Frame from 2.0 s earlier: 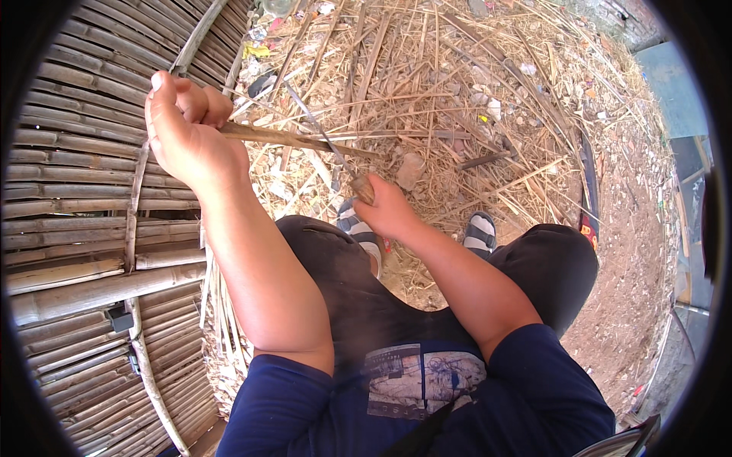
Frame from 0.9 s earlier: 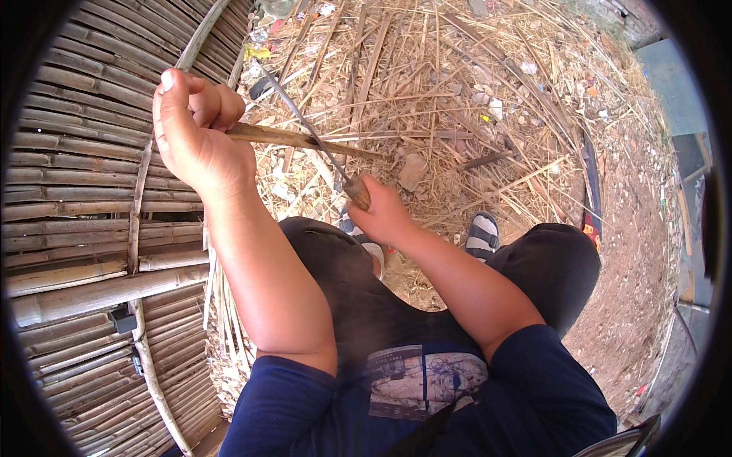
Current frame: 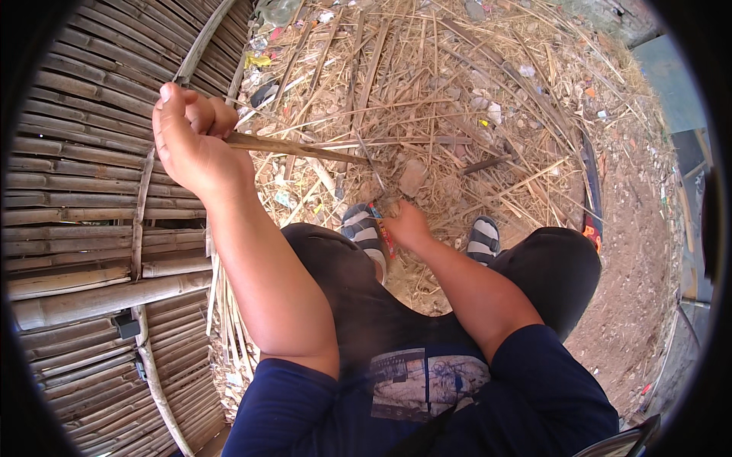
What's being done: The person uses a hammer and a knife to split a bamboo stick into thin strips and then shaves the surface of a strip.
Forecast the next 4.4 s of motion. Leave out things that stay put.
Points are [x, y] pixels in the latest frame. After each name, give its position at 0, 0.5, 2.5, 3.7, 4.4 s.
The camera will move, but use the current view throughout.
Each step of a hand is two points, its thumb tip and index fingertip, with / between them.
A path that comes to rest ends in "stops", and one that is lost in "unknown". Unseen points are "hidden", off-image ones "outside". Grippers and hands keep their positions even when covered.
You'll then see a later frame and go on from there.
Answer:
long knife with wooden handle: [373, 169] [366, 164] [352, 157] [314, 144] [363, 167]
right hand: [385, 218]/[392, 206] [379, 217]/[385, 203] [370, 213]/[379, 202] [353, 214]/[357, 193] [372, 220]/[379, 206]

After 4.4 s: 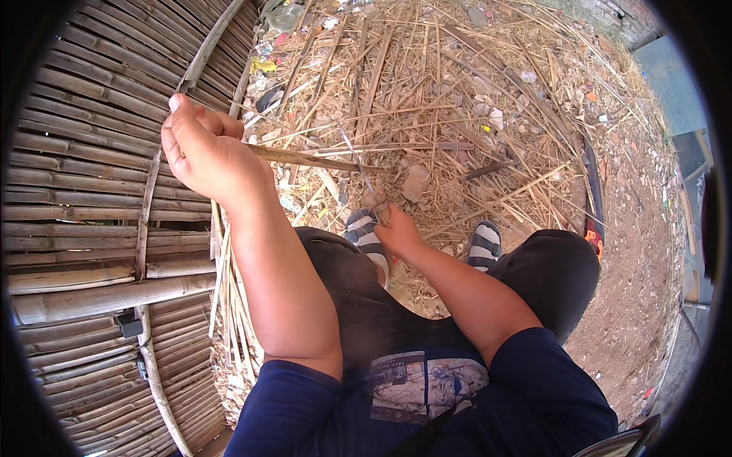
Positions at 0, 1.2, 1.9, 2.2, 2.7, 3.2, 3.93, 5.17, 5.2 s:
long knife with wooden handle: [364, 174] [395, 199] [475, 87] [528, 84] [513, 82] [604, 122] [623, 171] [617, 151] [617, 152]
thin bamboo strip: [303, 160] [293, 156] [283, 105] [159, 294] [157, 339] [339, 311] [327, 301] [313, 333] [313, 333]
left hand: [178, 98]/[200, 118] [185, 89]/[204, 108] [230, 79]/[247, 104] unknown
right hand: [373, 225]/[380, 212] [394, 229]/[400, 222] [484, 138]/[490, 136] [517, 114]/[523, 126] [504, 101]/[510, 113] [595, 148]/[596, 155] [619, 176]/[621, 185] [615, 154]/[619, 166] [615, 153]/[618, 164]

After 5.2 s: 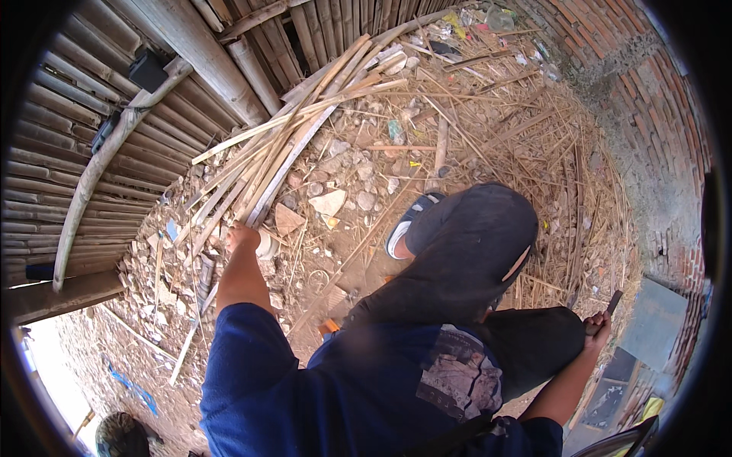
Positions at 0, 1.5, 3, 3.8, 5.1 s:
long knife with wooden handle: [609, 311] [607, 313] [600, 326] [599, 335] [606, 313]
long narrow bamboo strip: [292, 154] [296, 74] [224, 36] [288, 132] hidden
left hand: [251, 230]/[237, 224] [165, 168]/[145, 185] unknown
right hand: [606, 310]/[604, 316] [600, 314]/[598, 318] [597, 326]/[593, 331] [599, 334]/[597, 337] [607, 312]/[602, 316]

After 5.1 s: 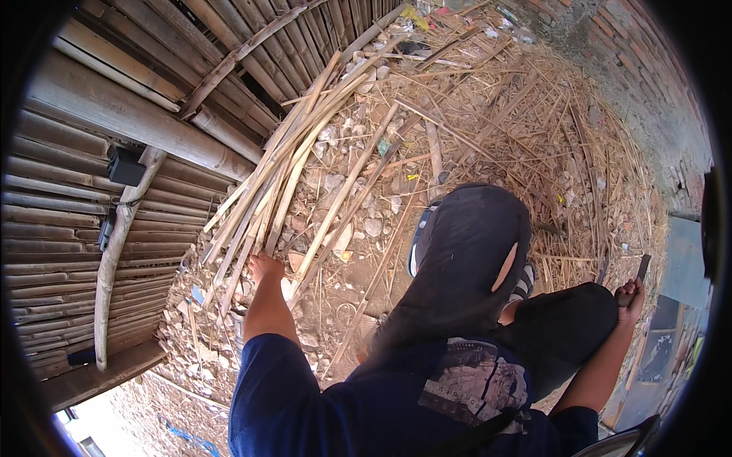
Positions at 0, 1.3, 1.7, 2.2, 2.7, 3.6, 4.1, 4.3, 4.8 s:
long knife with wooden handle: [638, 278] [656, 266] [660, 210] [659, 214] hidden hidden hidden hidden hidden
wide bamboo slat: [300, 160] [379, 126] [503, 149] [569, 163] [565, 146] [541, 144] [551, 157] [547, 152] [545, 152]
left hand: [278, 260]/[260, 255] [250, 183]/[230, 162] [527, 128]/[540, 120] [620, 165]/[618, 162] [612, 137]/[612, 138] [574, 118]/[579, 118] [588, 130]/[593, 131] [585, 127]/[590, 128] [582, 127]/[586, 127]
right hand: [639, 276]/[635, 282] [637, 274]/[633, 282] [633, 232]/[629, 227] [623, 249]/[623, 239] [583, 429]/[628, 406] outside outside outside outside

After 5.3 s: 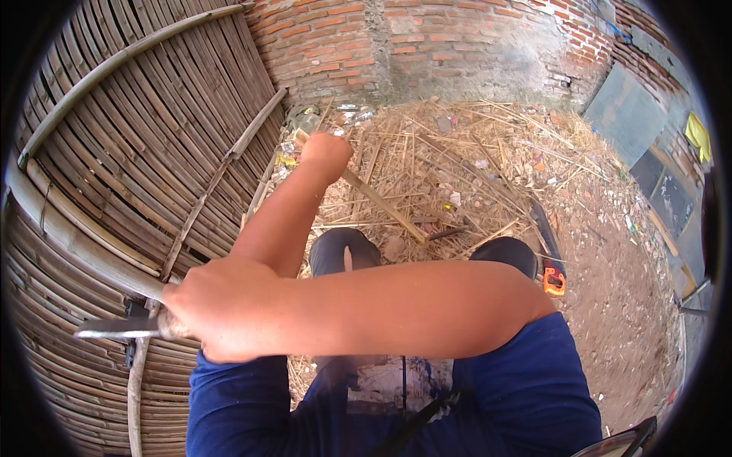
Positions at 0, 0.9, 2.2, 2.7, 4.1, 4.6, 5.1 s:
long knife with wooden handle: [140, 328] [246, 123] [406, 146] [441, 153] [386, 146] [374, 147] [376, 148]
wide bamboo slat: [366, 191] [288, 170] [362, 180] [377, 178] [368, 171] stops
left hand: [329, 166]/[336, 163] [343, 193]/[348, 191] [376, 207]/[348, 176] [393, 180]/[391, 171] [373, 170]/[363, 173] [366, 173]/[360, 172] [368, 175]/[360, 178]
right hand: [222, 347]/[207, 319] [319, 193]/[326, 170] [390, 202]/[401, 185] [422, 204]/[434, 186] [396, 201]/[396, 200] [380, 203]/[382, 203] [379, 203]/[381, 201]

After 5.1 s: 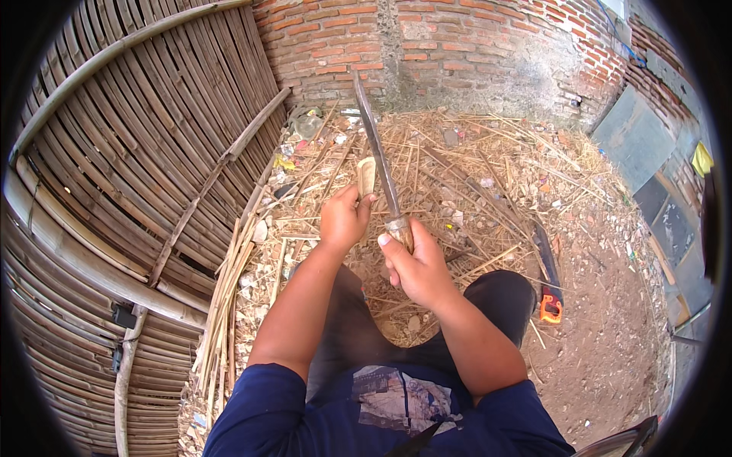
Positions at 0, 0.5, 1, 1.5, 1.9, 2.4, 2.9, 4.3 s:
long knife with wooden handle: [384, 174] [387, 176] [387, 173] [366, 184] [338, 189] [324, 199] [318, 205] [305, 189]
wide bamboo slat: [366, 192] [368, 191] [372, 191] [357, 193] [352, 207] [344, 217] [335, 218] [347, 207]
left hand: [371, 197]/[362, 199] [373, 196]/[365, 196] [355, 216]/[362, 217] [372, 239]/[375, 244] [339, 245]/[342, 243] [335, 257]/[348, 253] [322, 265]/[339, 260] [285, 247]/[298, 249]
right hand: [383, 238]/[385, 233] [386, 239]/[386, 234] [376, 241]/[402, 206] [352, 280]/[391, 211] [380, 270]/[410, 220] [466, 275]/[478, 267] [475, 228]/[485, 224] [434, 238]/[446, 212]

